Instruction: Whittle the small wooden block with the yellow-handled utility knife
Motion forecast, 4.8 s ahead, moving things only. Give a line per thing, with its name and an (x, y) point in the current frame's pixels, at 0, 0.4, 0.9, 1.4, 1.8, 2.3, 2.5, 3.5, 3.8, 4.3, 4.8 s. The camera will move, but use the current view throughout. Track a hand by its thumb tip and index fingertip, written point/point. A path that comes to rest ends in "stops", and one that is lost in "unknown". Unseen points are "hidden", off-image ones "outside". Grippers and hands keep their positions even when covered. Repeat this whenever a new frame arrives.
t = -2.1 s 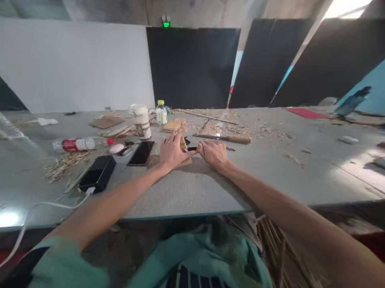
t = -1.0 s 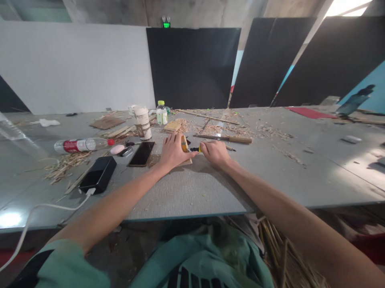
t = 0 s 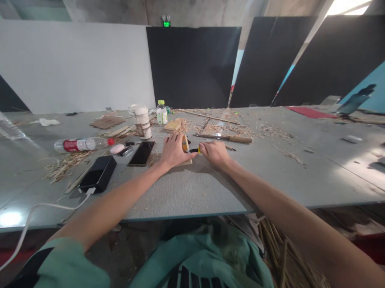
small wooden block with yellow patterned face: (185, 146) (184, 146) (184, 146) (183, 146) (183, 146) (182, 144) (183, 144) (177, 150) (176, 150) (184, 150) (189, 143)
yellow-handled utility knife: (199, 150) (198, 150) (198, 150) (198, 149) (197, 149) (197, 148) (198, 147) (210, 140) (213, 138) (211, 142) (209, 140)
left hand: (197, 152)/(186, 142) (197, 152)/(186, 142) (197, 152)/(185, 141) (197, 151)/(185, 142) (195, 151)/(184, 142) (195, 151)/(183, 140) (196, 151)/(183, 140) (181, 135)/(176, 137) (178, 135)/(170, 140) (178, 140)/(177, 142) (181, 140)/(181, 133)
right hand: (200, 145)/(204, 153) (200, 144)/(203, 151) (200, 143)/(202, 151) (200, 143)/(202, 150) (200, 144)/(201, 151) (199, 143)/(201, 150) (199, 143)/(201, 149) (211, 133)/(214, 146) (214, 130)/(216, 144) (210, 132)/(215, 146) (202, 141)/(210, 145)

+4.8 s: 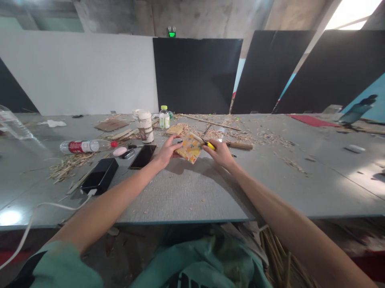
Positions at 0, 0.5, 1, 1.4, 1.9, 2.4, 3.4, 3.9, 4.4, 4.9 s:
small wooden block with yellow patterned face: (189, 148) (190, 163) (184, 153) (185, 154) (187, 155) (185, 150) stops
yellow-handled utility knife: (210, 146) (206, 148) (208, 147) (208, 148) (206, 149) (199, 152) stops
left hand: (182, 145)/(182, 138) (190, 150)/(188, 151) (184, 145)/(183, 143) (190, 150)/(190, 144) (191, 156)/(196, 143) (196, 156)/(192, 141) (198, 153)/(194, 150) (198, 155)/(193, 148) (197, 152)/(193, 147) (198, 155)/(194, 148)
right hand: (203, 146)/(210, 151) (198, 149)/(206, 152) (201, 148)/(211, 152) (201, 148)/(210, 152) (198, 150)/(206, 155) (195, 155)/(199, 156) (198, 155)/(197, 154) (197, 157)/(195, 155) (198, 155)/(198, 155) (197, 157)/(195, 156)

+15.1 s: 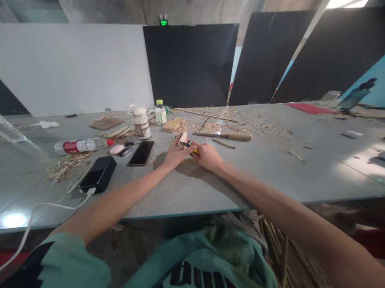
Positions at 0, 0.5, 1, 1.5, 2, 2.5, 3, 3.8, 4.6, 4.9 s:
right hand: (193, 151)/(192, 149) (191, 152)/(191, 150) (191, 151)/(191, 149) (191, 148)/(195, 148) (191, 151)/(191, 153) (192, 150)/(193, 151) (193, 149)/(193, 150) (193, 148)/(194, 149) (192, 149)/(195, 151) (190, 153)/(193, 156)

